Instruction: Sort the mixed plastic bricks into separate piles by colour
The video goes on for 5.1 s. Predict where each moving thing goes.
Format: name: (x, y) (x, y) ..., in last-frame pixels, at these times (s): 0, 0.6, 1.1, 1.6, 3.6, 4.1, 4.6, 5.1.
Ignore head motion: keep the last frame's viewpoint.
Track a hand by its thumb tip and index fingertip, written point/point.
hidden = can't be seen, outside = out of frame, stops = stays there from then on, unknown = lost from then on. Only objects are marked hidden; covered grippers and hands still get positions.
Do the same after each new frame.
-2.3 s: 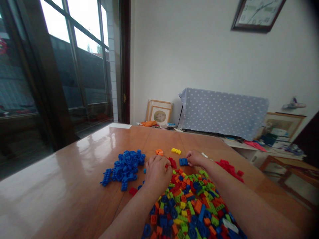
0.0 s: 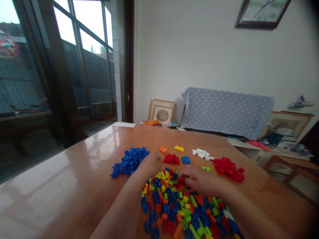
left hand: (160, 161)/(161, 165) (184, 181)/(188, 180) (184, 185)/(188, 185) (184, 185)/(188, 184) (181, 176)/(181, 176) (181, 176)/(180, 175) (186, 181)/(184, 178) (187, 185)/(184, 180)
right hand: (188, 182)/(180, 183) (208, 191)/(207, 194) (213, 204)/(210, 200) (211, 204)/(206, 199) unknown

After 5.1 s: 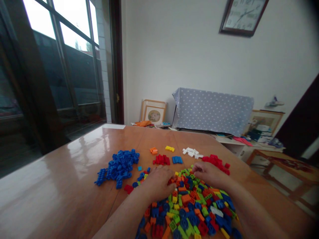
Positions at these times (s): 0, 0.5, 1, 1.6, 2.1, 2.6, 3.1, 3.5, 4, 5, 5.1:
small dark blue brick: hidden hidden hidden (181, 172) (166, 164) hidden hidden hidden hidden hidden hidden
left hand: (176, 186)/(173, 181) (173, 182)/(172, 182) (172, 181)/(172, 182) (176, 182)/(177, 175) (165, 168)/(166, 163) (127, 156)/(127, 154) (127, 154)/(126, 151) (137, 152)/(137, 151) (158, 165)/(161, 165) (164, 173)/(167, 174) (167, 176)/(169, 176)
right hand: (197, 175)/(195, 175) (210, 186)/(210, 186) (216, 198)/(214, 195) (181, 170)/(181, 170) (181, 164)/(179, 161) (196, 161)/(194, 162) (198, 161)/(196, 162) (199, 165)/(199, 172) outside/(163, 215) (177, 190)/(174, 185) (175, 192)/(173, 189)

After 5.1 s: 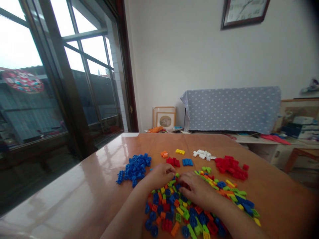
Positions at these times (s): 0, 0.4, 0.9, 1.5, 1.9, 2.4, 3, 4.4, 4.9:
small dark blue brick: hidden hidden hidden hidden hidden (182, 176) (137, 156) hidden hidden
left hand: (175, 175)/(177, 176) (183, 181)/(180, 179) (138, 154)/(136, 154) (145, 153)/(145, 153) (158, 156)/(159, 160) (182, 174)/(180, 171) (142, 153)/(141, 153) (150, 153)/(151, 155) (158, 157)/(159, 160)
right hand: (182, 191)/(180, 187) (183, 181)/(179, 176) (185, 176)/(183, 172) (176, 201)/(170, 184) (180, 194)/(173, 189) (185, 180)/(180, 175) (183, 178)/(180, 169) (164, 208)/(162, 207) (182, 182)/(180, 183)

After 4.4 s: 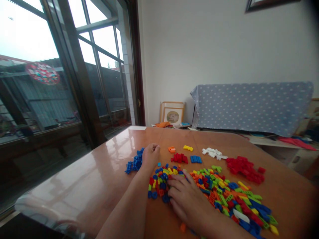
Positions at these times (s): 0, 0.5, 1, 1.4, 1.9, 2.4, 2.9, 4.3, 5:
left hand: (158, 146)/(159, 148) (167, 151)/(166, 154) (182, 168)/(184, 168) (185, 180)/(187, 176) (176, 169)/(179, 170) (173, 169)/(180, 171) (173, 168)/(178, 171) (177, 169)/(181, 171) (178, 170)/(182, 172)
right hand: (172, 201)/(170, 200) (191, 178)/(188, 178) (211, 172)/(209, 174) (216, 169)/(215, 171) (223, 169)/(223, 174) (208, 181)/(206, 180) (211, 178)/(208, 179) (222, 178)/(222, 178) (208, 185)/(207, 186)

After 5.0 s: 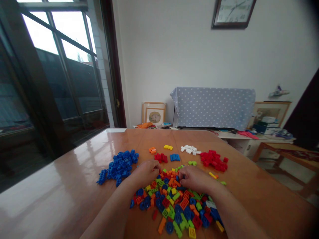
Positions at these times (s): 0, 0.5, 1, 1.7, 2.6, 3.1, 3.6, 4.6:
small red brick: hidden (175, 171) (157, 157) (151, 161) (152, 160) (152, 160) hidden hidden
left hand: (156, 172)/(161, 173) (171, 175)/(175, 168) (158, 161)/(160, 155) (147, 161)/(149, 160) (147, 161)/(148, 159) (148, 162)/(150, 157) (152, 168)/(154, 165) (147, 164)/(149, 167)
right hand: (184, 182)/(184, 183) (176, 169)/(177, 174) (178, 160)/(178, 164) (181, 158)/(181, 162) (181, 158)/(181, 163) (181, 159)/(181, 163) (179, 163)/(180, 167) (179, 162)/(179, 166)

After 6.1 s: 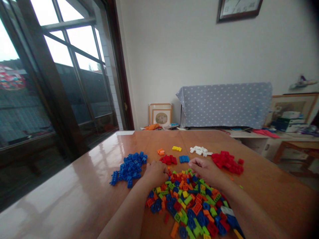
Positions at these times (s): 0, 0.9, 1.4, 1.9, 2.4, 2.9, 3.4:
left hand: (165, 176)/(167, 176) (154, 163)/(156, 164) (156, 164)/(157, 167) (162, 167)/(165, 167) (168, 171)/(168, 172) (158, 165)/(161, 163) (163, 166)/(167, 166)

